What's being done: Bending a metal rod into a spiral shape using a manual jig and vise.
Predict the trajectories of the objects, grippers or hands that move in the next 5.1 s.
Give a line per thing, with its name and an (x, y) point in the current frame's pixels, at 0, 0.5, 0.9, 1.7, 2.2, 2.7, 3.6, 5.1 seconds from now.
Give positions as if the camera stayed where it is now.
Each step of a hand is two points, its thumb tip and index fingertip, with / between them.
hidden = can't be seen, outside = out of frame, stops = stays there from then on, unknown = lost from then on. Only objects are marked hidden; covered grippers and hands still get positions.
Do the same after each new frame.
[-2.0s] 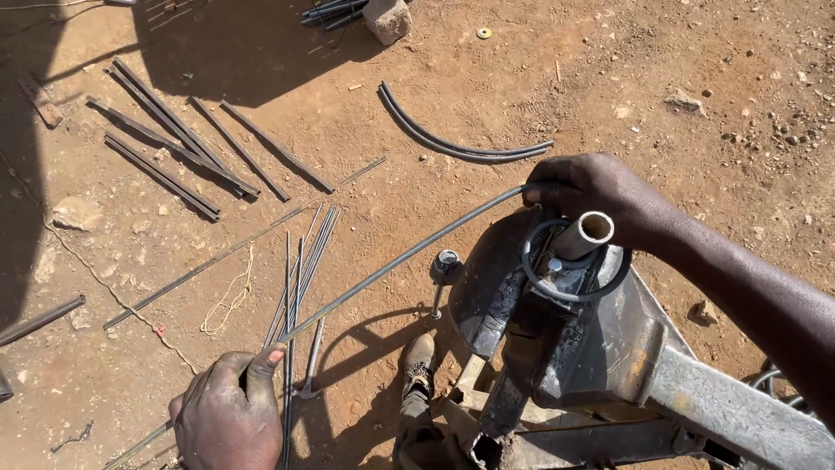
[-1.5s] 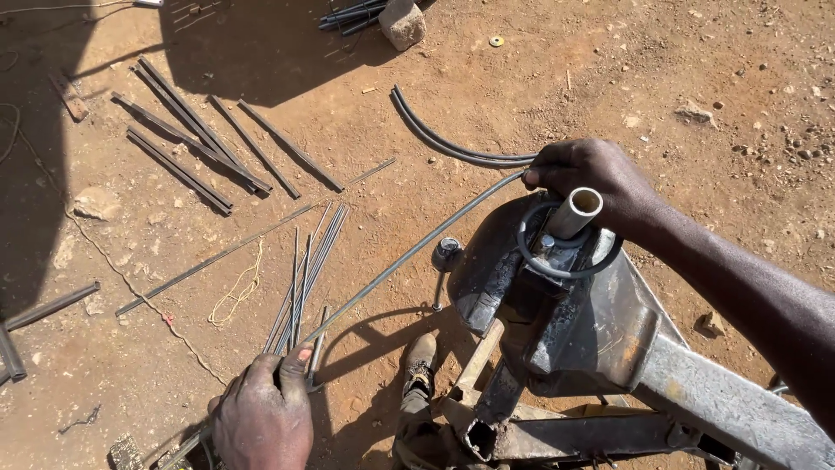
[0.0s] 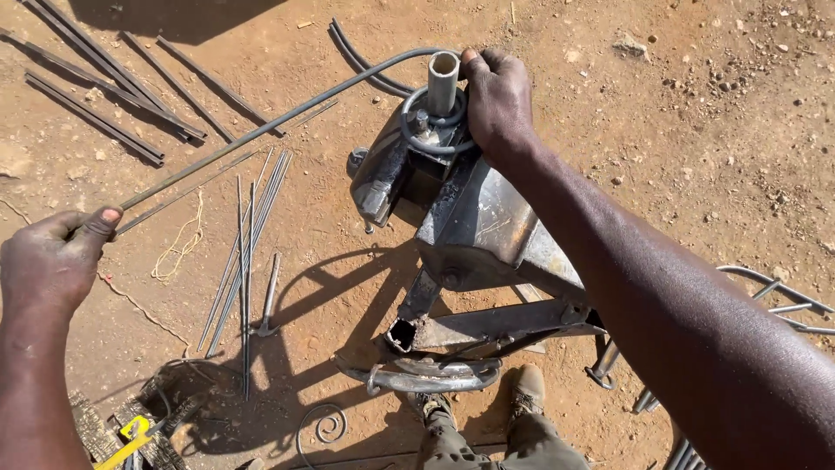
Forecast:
grey metal rod with spiral end: (359, 78) (335, 90) (335, 99) (353, 102) (350, 112) (350, 125) (353, 155) (359, 134)
left hand: (117, 208)/(111, 234) (125, 235)/(105, 256) (140, 282)/(133, 299) (205, 376)/(213, 399) (210, 388)/(216, 413) (260, 420)/(265, 442) (322, 414)/(334, 438) (376, 402)/(382, 436)
right hand: (468, 50)/(462, 78) (462, 52)/(460, 87) (463, 49)/(454, 82) (461, 46)/(437, 41) (427, 49)/(421, 51) (396, 54)/(388, 71) (370, 102)/(389, 84) (347, 40)/(351, 69)

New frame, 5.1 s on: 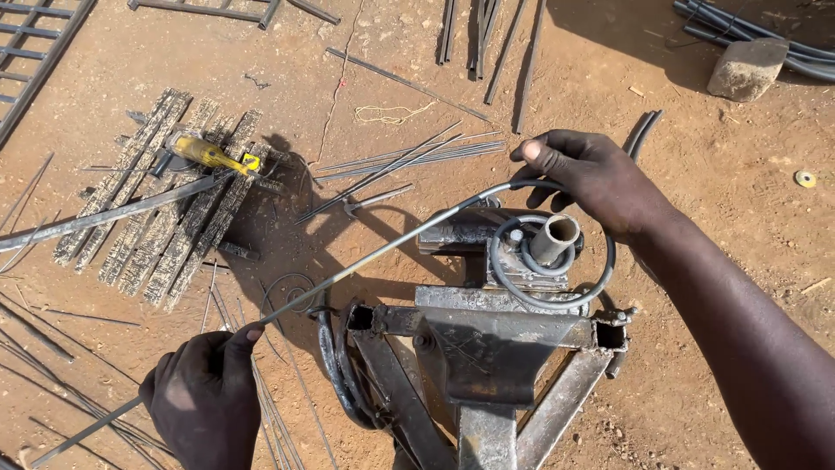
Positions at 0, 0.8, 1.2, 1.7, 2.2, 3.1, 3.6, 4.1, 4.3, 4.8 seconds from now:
grey metal rod with spiral end: (463, 205) (479, 188) (475, 190) (454, 186) (452, 186) (446, 206) (436, 236) (434, 250) (429, 247) (432, 254)
left hand: (255, 330)/(233, 347) (249, 264)/(229, 264) (248, 259)/(230, 249) (243, 263)/(219, 232) (236, 239)/(200, 225) (207, 288)/(173, 315) (209, 418)/(172, 454) (243, 456)/outside (243, 449)/outside outside
right hand: (528, 150)/(518, 167) (570, 197)/(550, 186) (578, 193)/(561, 189) (577, 186)/(563, 183) (574, 198)/(565, 182) (574, 200)/(558, 190) (564, 199)/(542, 189) (532, 205)/(509, 198) (482, 224)/(495, 219) (470, 213)/(488, 209)

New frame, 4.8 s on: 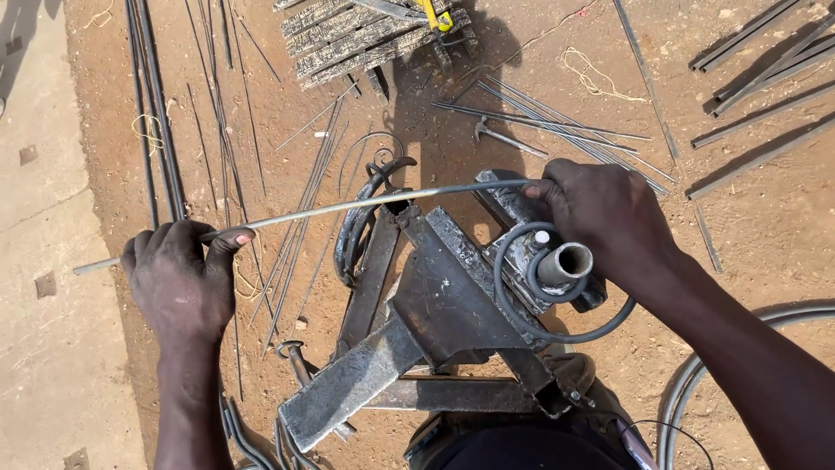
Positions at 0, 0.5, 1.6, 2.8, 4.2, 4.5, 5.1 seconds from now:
grey metal rod with spiral end: (470, 187) (460, 187) (464, 189) (465, 200) (448, 208) (447, 215) (441, 221)
left hand: (247, 228)/(213, 238) (252, 229)/(218, 245) (269, 260)/(234, 278) (275, 306)/(242, 327) (306, 344)/(277, 370) (308, 343)/(278, 367) (316, 348)/(287, 375)
right hand: (530, 185)/(551, 198) (509, 177)/(526, 190) (500, 177)/(513, 184) (480, 193)/(499, 192) (469, 198)/(483, 193) (470, 210)/(471, 196) (466, 206)/(467, 201)

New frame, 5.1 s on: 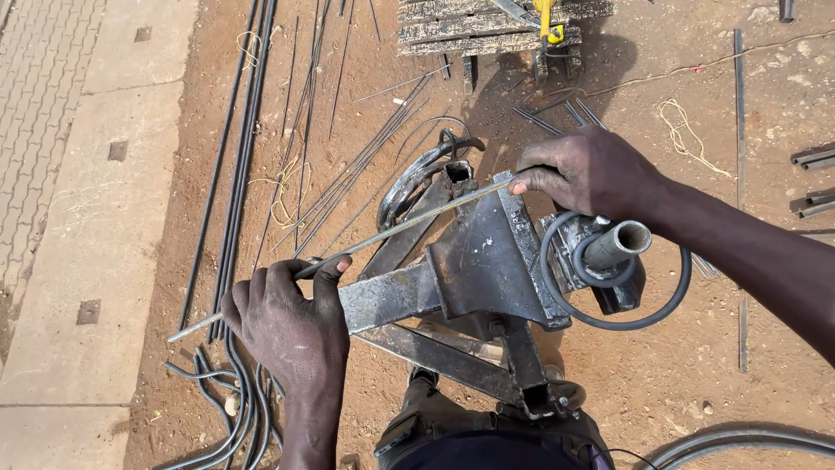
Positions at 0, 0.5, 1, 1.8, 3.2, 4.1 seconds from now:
grey metal rod with spiral end: (493, 188) (514, 179) (556, 161) (565, 169) (581, 166) (607, 220)
left hand: (343, 257)/(309, 271) (349, 266)/(317, 274) (333, 249)/(308, 249) (316, 274)/(308, 291) (285, 234)/(283, 245) (299, 215)/(299, 222)
right hand: (520, 185)/(523, 183) (538, 148)/(529, 127) (658, 162)/(626, 165) (617, 192)/(612, 186) (668, 227)/(641, 218) (737, 360)/(693, 335)

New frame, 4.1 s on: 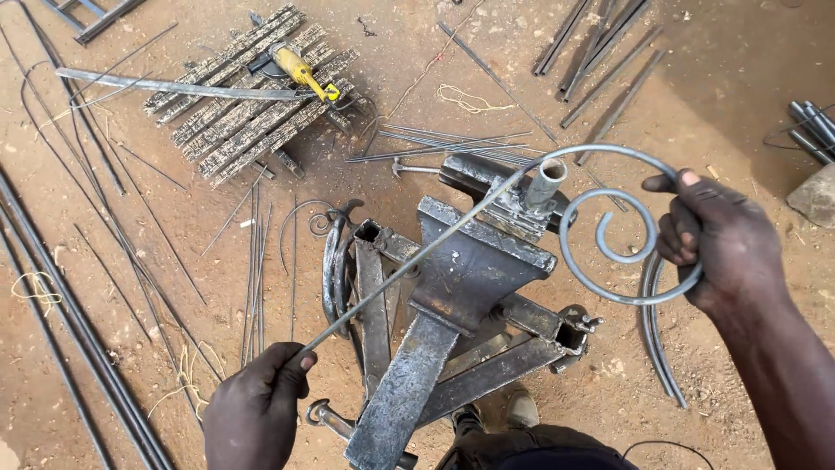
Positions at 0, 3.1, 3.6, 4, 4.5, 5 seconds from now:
grey metal rod with spiral end: (548, 155) (519, 187) (518, 193) (515, 186) (516, 195) (521, 192)
left hand: (307, 357)/(308, 365) outside outside unknown
right hand: (683, 173)/(648, 181) (619, 144)/(592, 155) (619, 145)/(592, 154) (628, 153)/(605, 159) (635, 149)/(610, 160) (638, 147)/(612, 158)

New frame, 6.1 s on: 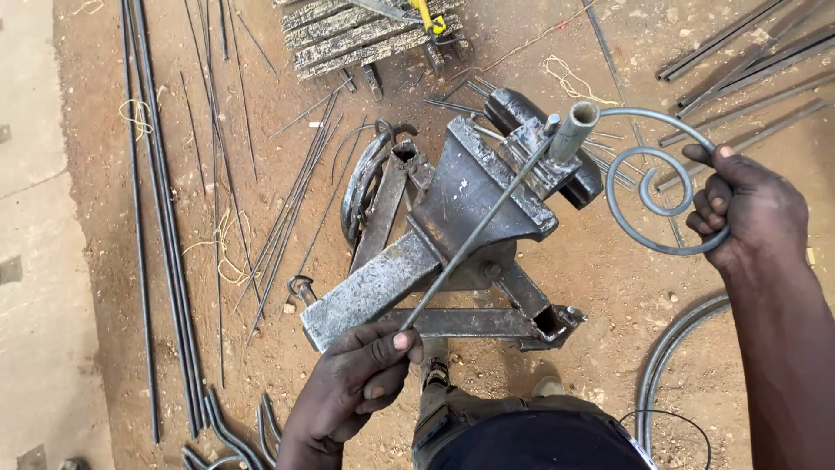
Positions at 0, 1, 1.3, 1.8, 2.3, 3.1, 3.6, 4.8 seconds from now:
left hand: (410, 337)/(421, 362) (430, 328)/(444, 347) (416, 314)/(430, 340) (421, 270)/(430, 290) (418, 287)/(430, 303) (428, 291)/(441, 306) (421, 267)/(434, 284) (436, 255)/(450, 270)
right hand: (723, 150)/(686, 152) (732, 155)/(697, 155) (729, 161)/(694, 160) (757, 164)/(722, 162) (742, 164)/(710, 163) (745, 167)/(717, 166) (754, 169)/(720, 164) (768, 169)/(733, 164)

